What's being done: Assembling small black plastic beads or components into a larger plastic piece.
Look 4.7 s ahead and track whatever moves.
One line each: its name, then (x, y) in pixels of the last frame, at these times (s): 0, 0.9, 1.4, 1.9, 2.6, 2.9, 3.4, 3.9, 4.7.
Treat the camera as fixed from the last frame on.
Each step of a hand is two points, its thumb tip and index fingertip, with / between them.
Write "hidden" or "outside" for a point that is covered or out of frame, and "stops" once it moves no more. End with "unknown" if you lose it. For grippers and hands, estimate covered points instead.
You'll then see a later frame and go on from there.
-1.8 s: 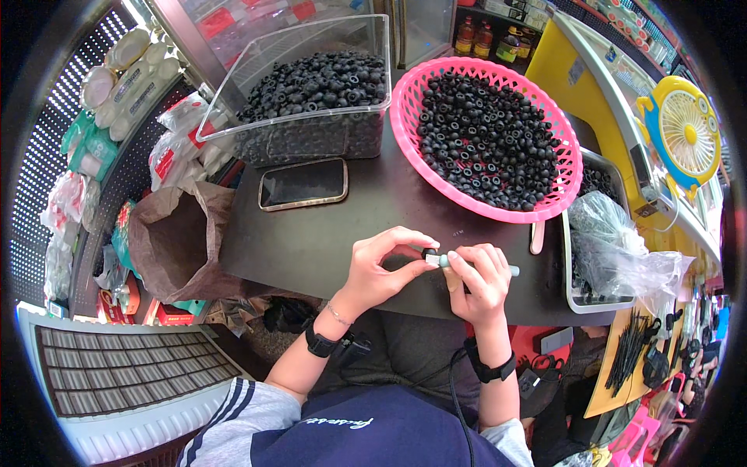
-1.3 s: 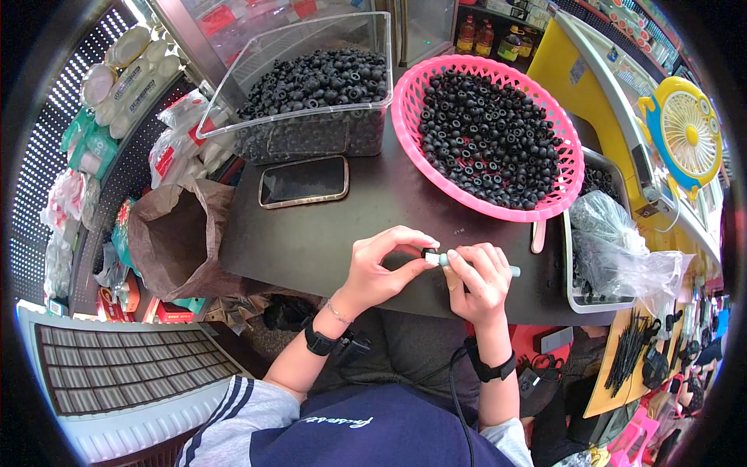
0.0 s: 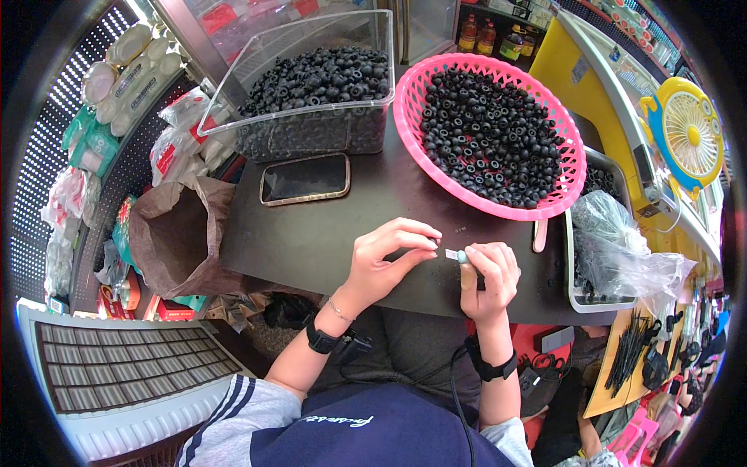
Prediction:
teal craft knife: (481, 262) (474, 265) (475, 263) (476, 264) (472, 264) (473, 264) (481, 266) (486, 261) (496, 270)
small black plastic bead: (433, 243) (425, 254) (432, 252) (433, 252) (431, 253) (430, 254) (427, 251) (407, 228) hidden
left hand: (431, 254)/(431, 245) (431, 262)/(423, 248) (433, 263)/(428, 243) (432, 258)/(436, 243) (432, 260)/(433, 244) (433, 262)/(433, 245) (432, 261)/(430, 242) (414, 236)/(396, 226) (464, 154)/(475, 144)
right hand: (458, 261)/(470, 248) (451, 267)/(455, 253) (452, 267)/(458, 250) (452, 267)/(455, 251) (448, 267)/(451, 252) (448, 267)/(451, 252) (458, 265)/(467, 253) (465, 259)/(477, 249) (475, 268)/(490, 258)

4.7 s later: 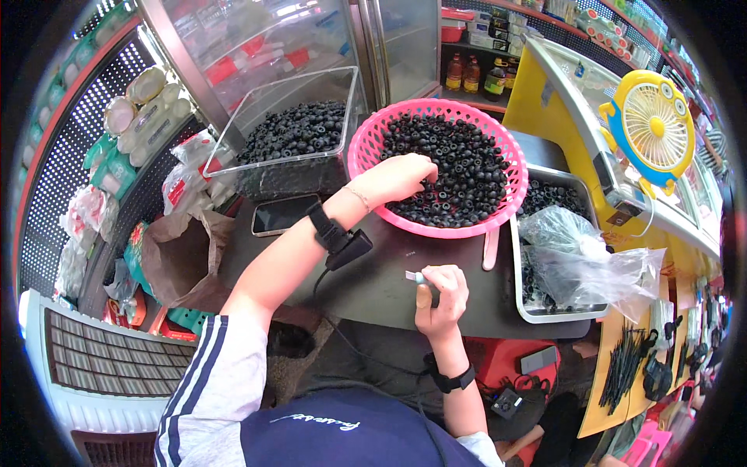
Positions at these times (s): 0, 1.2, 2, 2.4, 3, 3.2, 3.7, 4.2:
teal craft knife: (434, 283) (423, 279) (422, 279) (420, 280) (419, 280) (422, 281) (427, 274) (423, 280)
left hand: (421, 189)/(431, 179) (383, 267)/(381, 250) (389, 278)/(390, 262) (389, 280)/(387, 262) (388, 280)/(385, 264) (390, 280)/(386, 264) (386, 274)/(386, 267) (380, 265)/(381, 255)
right hand: (417, 282)/(426, 272) (404, 279)/(408, 267) (402, 282)/(404, 269) (400, 284)/(399, 268) (398, 282)/(398, 269) (402, 281)/(407, 269) (411, 276)/(418, 265) (403, 280)/(408, 269)

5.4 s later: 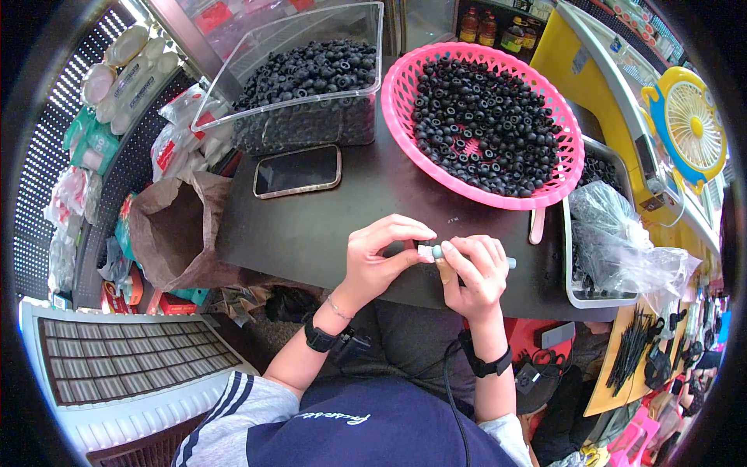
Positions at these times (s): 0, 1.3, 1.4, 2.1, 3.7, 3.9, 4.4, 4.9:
teal craft knife: (467, 257) (468, 260) (468, 260) (479, 255) (486, 258) (475, 257) stops
small black plastic bead: hidden hidden hidden hidden (440, 148) (411, 214) (432, 240) (431, 241)
left hand: (429, 253)/(431, 234) (429, 256)/(427, 235) (429, 257)/(427, 235) (419, 238)/(412, 227) (437, 164)/(434, 138) (420, 226)/(412, 210) (431, 251)/(433, 229) (430, 251)/(434, 229)
right hand: (438, 258)/(442, 244) (440, 259)/(446, 249) (440, 259)/(446, 249) (456, 254)/(469, 242) (465, 257)/(476, 245) (453, 258)/(464, 245) (447, 254)/(454, 240) (446, 254)/(452, 240)

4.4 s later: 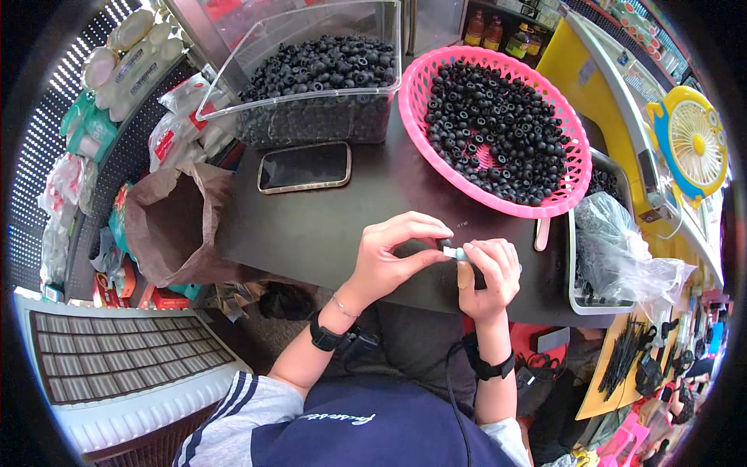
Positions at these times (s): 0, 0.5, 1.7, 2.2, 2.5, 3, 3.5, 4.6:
teal craft knife: (482, 259) (482, 259) (483, 265) (487, 261) (483, 259) (479, 256) (485, 243) (474, 256)
small black plastic bead: (444, 244) (443, 245) (436, 244) (440, 243) (425, 223) (404, 214) (433, 216) (436, 231)
left hand: (443, 255)/(446, 233) (441, 254)/(447, 233) (439, 256)/(441, 231) (436, 246)/(441, 236) (424, 231)/(420, 221) (407, 216)/(401, 208) (435, 224)/(430, 209) (442, 240)/(430, 226)
right hand: (457, 259)/(466, 245) (456, 258)/(464, 245) (460, 262)/(470, 253) (469, 259)/(480, 249) (465, 259)/(476, 245) (465, 256)/(473, 242) (474, 238)/(481, 227) (462, 250)/(466, 240)

